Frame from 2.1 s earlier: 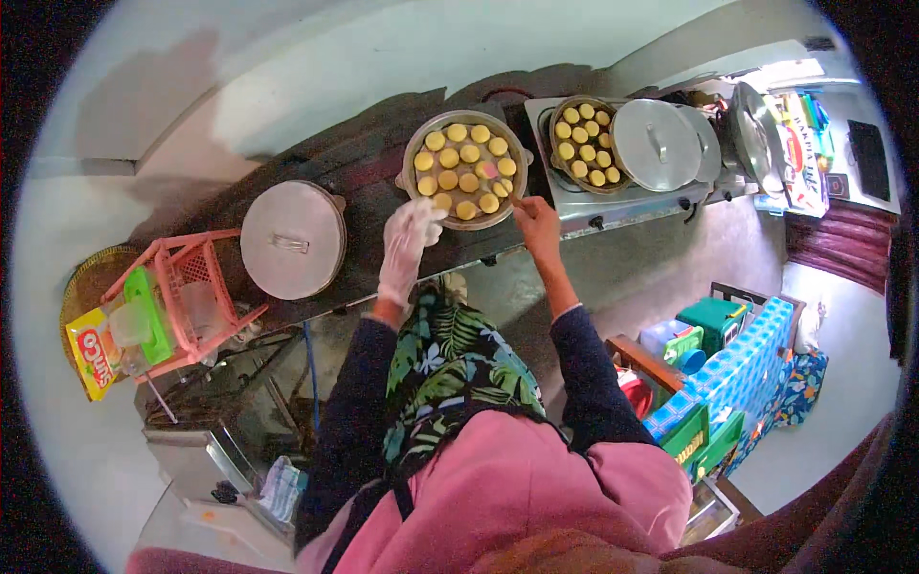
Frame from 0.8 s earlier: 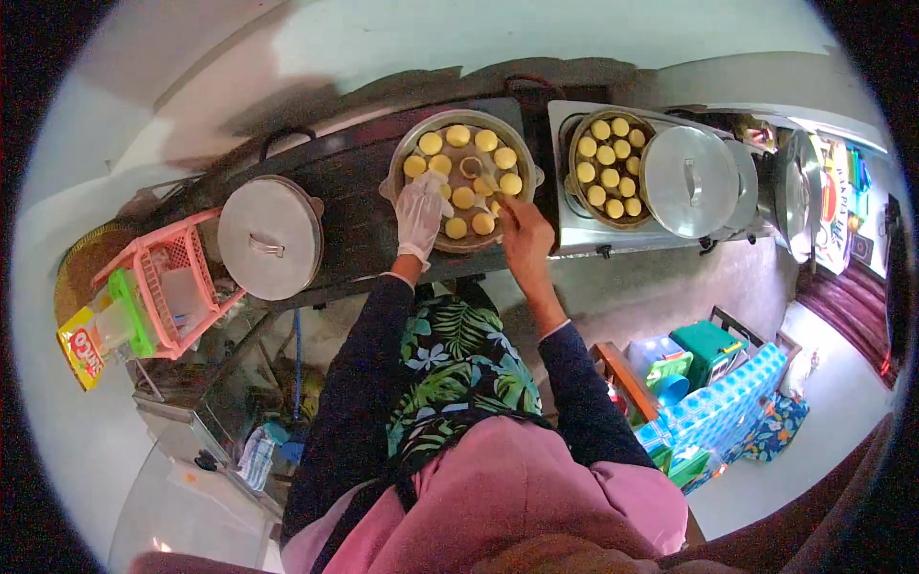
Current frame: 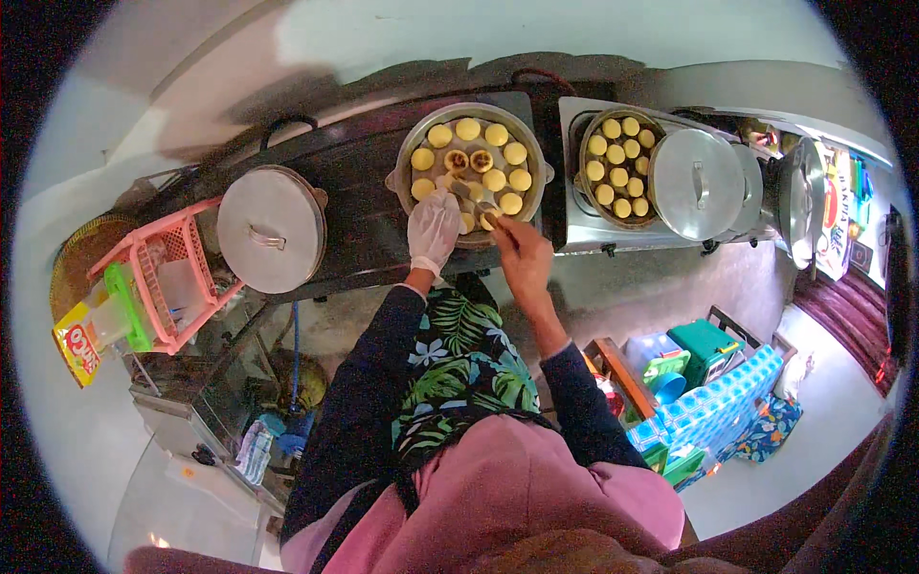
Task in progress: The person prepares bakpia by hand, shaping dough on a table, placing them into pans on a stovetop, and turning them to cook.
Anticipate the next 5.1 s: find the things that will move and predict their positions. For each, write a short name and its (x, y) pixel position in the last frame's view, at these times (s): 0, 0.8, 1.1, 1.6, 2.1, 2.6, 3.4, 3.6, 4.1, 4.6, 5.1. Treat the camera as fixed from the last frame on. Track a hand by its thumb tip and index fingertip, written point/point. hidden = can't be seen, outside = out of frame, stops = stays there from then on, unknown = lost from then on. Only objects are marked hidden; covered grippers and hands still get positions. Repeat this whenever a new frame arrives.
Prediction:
small metal spatula: (478, 208) (501, 211) (490, 212) (522, 213) (546, 182) (542, 172) (501, 158) (495, 166) (478, 179) (472, 189) (445, 206)
round yellow bakpia: (422, 159) (422, 159) (422, 159) (422, 159) (422, 159) (422, 159) (422, 159) (422, 159) (422, 159) (422, 159) (422, 199)
round yellow bakpia: (445, 182) (464, 179) (448, 180) stops
left hand: (451, 215)/(448, 197) (456, 211)/(457, 191) (458, 213)/(453, 197) (487, 211)/(484, 193) (515, 177)/(514, 169) (492, 190)/(495, 176) (470, 172)/(467, 148) (461, 172)/(452, 152) (440, 192)/(432, 171) (435, 195)/(425, 178) (420, 227)/(407, 207)
right hand: (497, 232)/(501, 218) (516, 238)/(517, 220) (499, 234)/(503, 220) (533, 234)/(536, 222) (552, 202)/(558, 192) (546, 191)/(549, 175) (515, 180)/(519, 165) (503, 183)/(508, 169) (489, 194)/(495, 180) (485, 203)/(490, 189) (465, 223)/(467, 210)

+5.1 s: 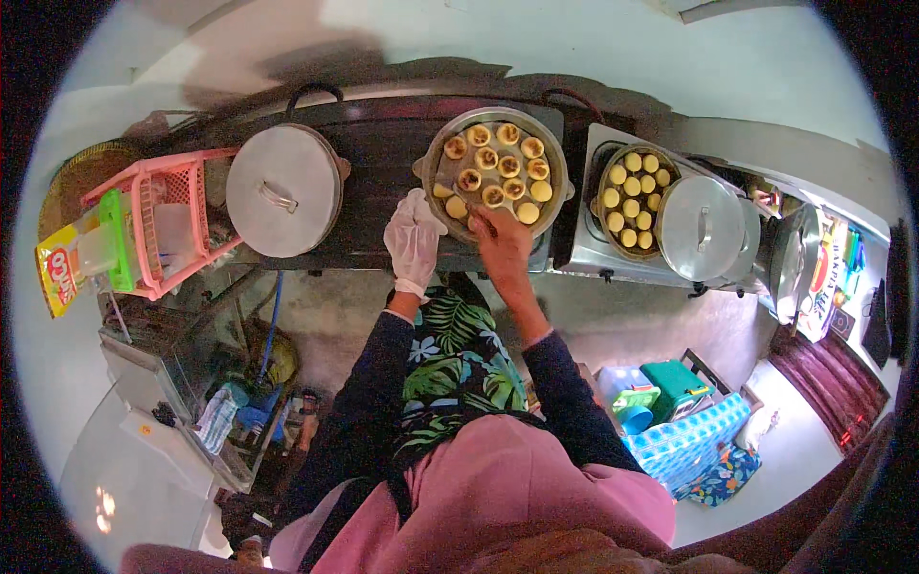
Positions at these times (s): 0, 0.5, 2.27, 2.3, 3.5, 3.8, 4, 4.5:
small metal spatula: (462, 201) (476, 215) (508, 252) (509, 251) (552, 235) (565, 237) (562, 206) (556, 214)
round yellow bakpia: (442, 189) (461, 179) stops
left hand: (431, 217)/(422, 196) (450, 209)/(441, 192) (464, 226)/(464, 222) (462, 224)/(461, 220) (521, 226)/(518, 224) (521, 220)/(518, 218) (527, 212)/(528, 203) (512, 231)/(515, 215)
right hand: (479, 221)/(483, 209) (482, 230)/(488, 219) (518, 278)/(524, 264) (515, 277)/(520, 264) (553, 260)/(558, 248) (567, 261)/(574, 248) (563, 232)/(568, 219) (559, 234)/(567, 221)

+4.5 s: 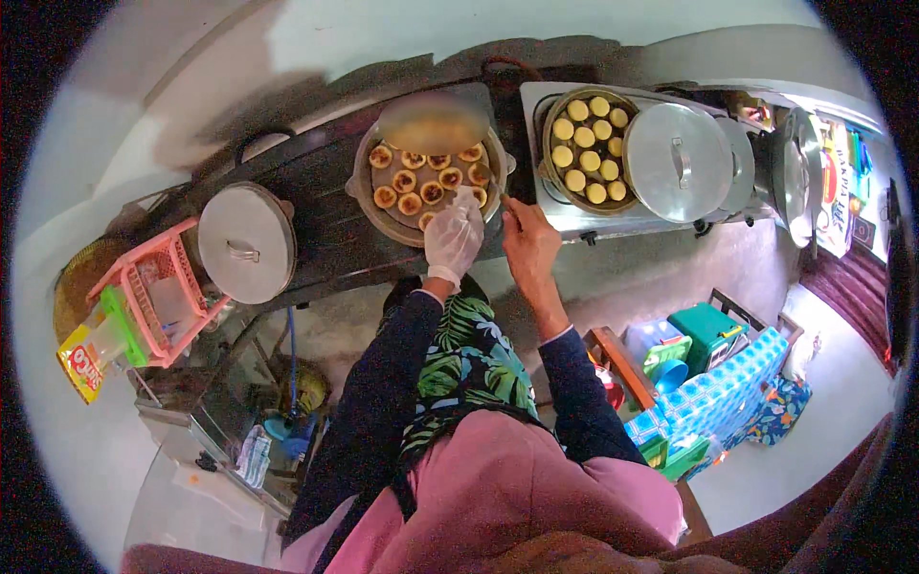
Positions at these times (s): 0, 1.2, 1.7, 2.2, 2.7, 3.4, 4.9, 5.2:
small metal spatula: (498, 192) (431, 198) (455, 199) (455, 177) (448, 193) (663, 138) (542, 165) (634, 184)
round aluminium lid: (679, 162) (679, 162) (679, 162) (679, 162) (679, 162) (672, 157) (442, 173) (442, 173)
left hand: (468, 220)/(467, 203) (360, 319)/(358, 305) (357, 316)/(358, 304) (360, 314)/(360, 299) (355, 314)/(356, 298) (402, 313)/(401, 304) (431, 331)/(431, 322) (553, 243)/(554, 224)
right hand: (508, 212)/(512, 197) (447, 211)/(444, 198) (468, 225)/(467, 209) (467, 202)/(468, 188) (454, 213)/(456, 203) (665, 160)/(677, 162) (549, 190)/(550, 176) (633, 208)/(634, 206)

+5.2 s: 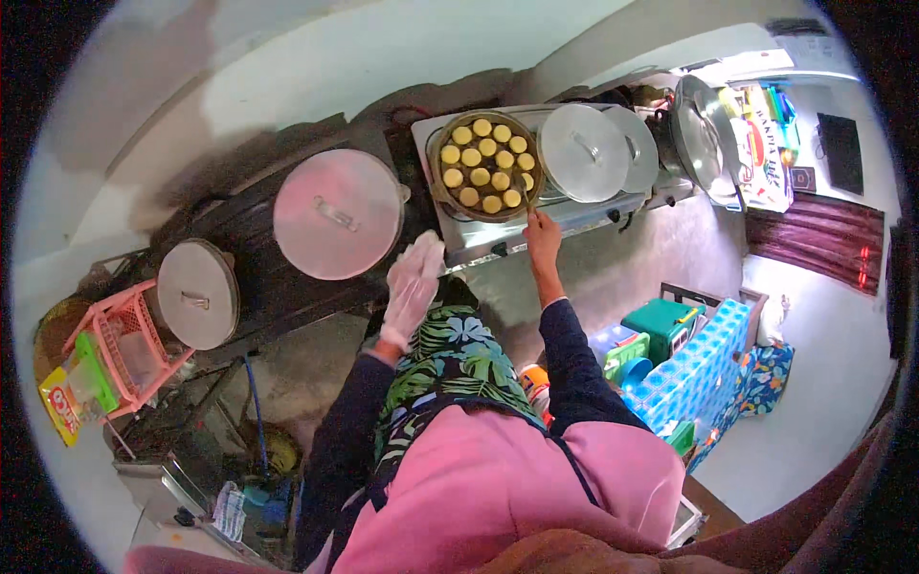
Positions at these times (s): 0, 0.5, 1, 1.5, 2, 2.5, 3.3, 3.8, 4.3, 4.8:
small metal spatula: (523, 192) (508, 187) (501, 173) (490, 176) (483, 174) (499, 189) (502, 184) (510, 203) (496, 214) (505, 219)
round yellow bakpia: (504, 159) (504, 159) (486, 160) stops
left hand: (437, 259)/(436, 242) (478, 184)/(474, 178) (467, 188)/(466, 175) (456, 197)/(455, 178) (446, 205)/(443, 186) (457, 204)/(447, 187) (472, 201)/(463, 186) (477, 213)/(473, 193) (455, 222)/(448, 204) (464, 233)/(458, 224)
right hand: (526, 215)/(529, 214) (515, 198)/(516, 193) (508, 183)/(507, 176) (503, 190)/(501, 183) (493, 188)/(493, 179) (508, 198)/(505, 191) (519, 201)/(517, 193) (522, 215)/(519, 208) (508, 227)/(505, 216) (524, 236)/(520, 229)

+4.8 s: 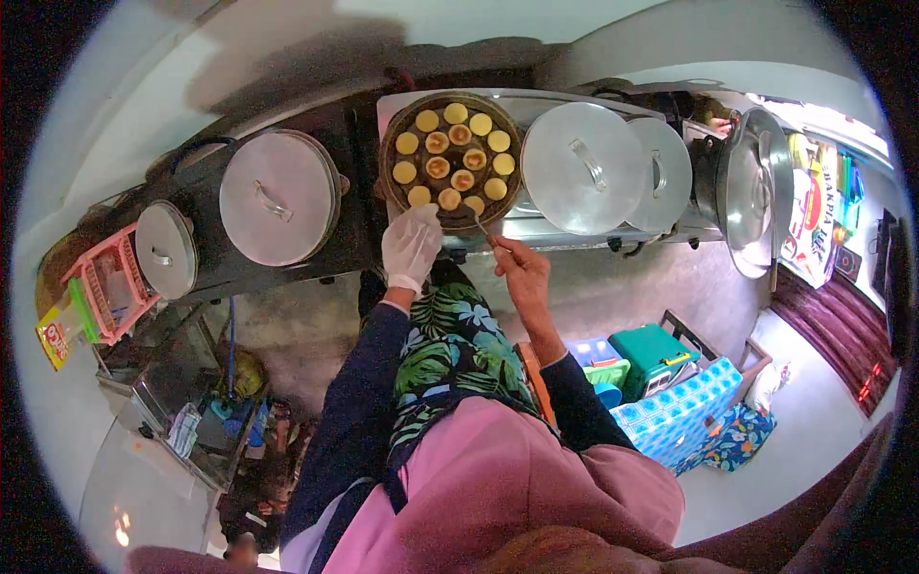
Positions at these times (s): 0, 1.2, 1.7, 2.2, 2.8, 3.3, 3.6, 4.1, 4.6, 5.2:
small metal spatula: (481, 227) (452, 222) (454, 201) (436, 194) (426, 183) (429, 182) (442, 169) (449, 174) (460, 148) (449, 146)
left hand: (432, 229)/(431, 217) (411, 228)/(407, 207) (419, 225)/(411, 213) (388, 227)/(394, 230) (395, 195)/(390, 191) (405, 193)/(400, 178) (413, 178)/(411, 167) (405, 179)/(404, 160) (432, 155)/(431, 142) (421, 177)/(423, 155)
right hand: (495, 252)/(496, 241) (461, 225)/(460, 221) (463, 219)/(465, 208) (446, 214)/(449, 202) (437, 206)/(436, 200) (437, 202)/(442, 193) (443, 186)/(447, 179) (451, 189)/(455, 183) (464, 164)/(466, 156) (460, 167)/(460, 160)

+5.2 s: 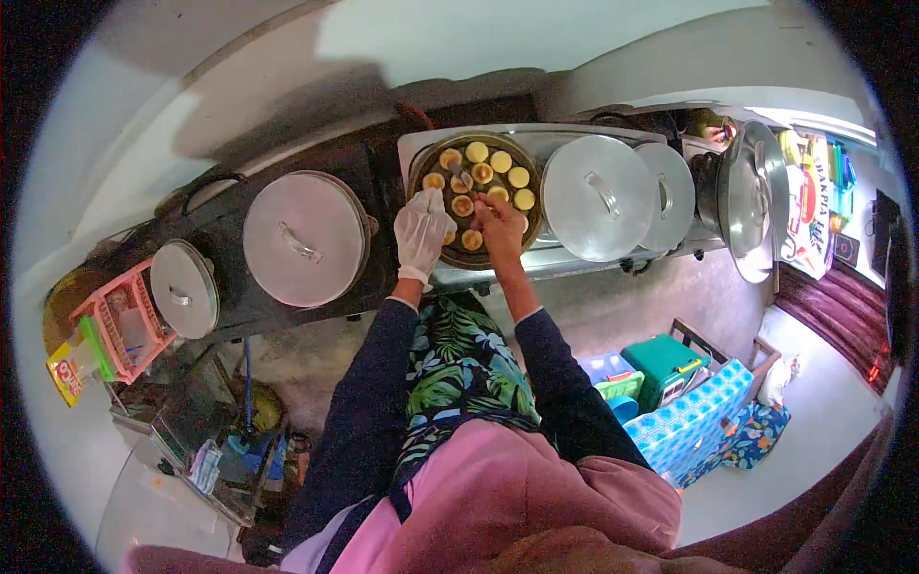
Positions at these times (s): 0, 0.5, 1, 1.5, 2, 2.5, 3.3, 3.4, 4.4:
small metal spatula: (467, 184) (503, 172) (500, 180) (518, 187) (519, 194) (538, 217) (505, 206) (502, 203) (485, 185)
left hand: (442, 216)/(442, 195) (475, 191)/(478, 169) (455, 208)/(461, 183) (490, 196)/(492, 180) (475, 217)/(483, 198) (497, 207)/(499, 189) (468, 261)/(468, 229) (469, 260)/(469, 229) (453, 278)/(446, 261)
right hand: (479, 205)/(478, 197) (514, 191)/(515, 185) (501, 202)/(502, 195) (531, 210)/(531, 203) (528, 222)/(530, 212) (535, 241)/(537, 226) (515, 228)/(516, 214) (511, 228)/(512, 214) (490, 207)/(491, 196)

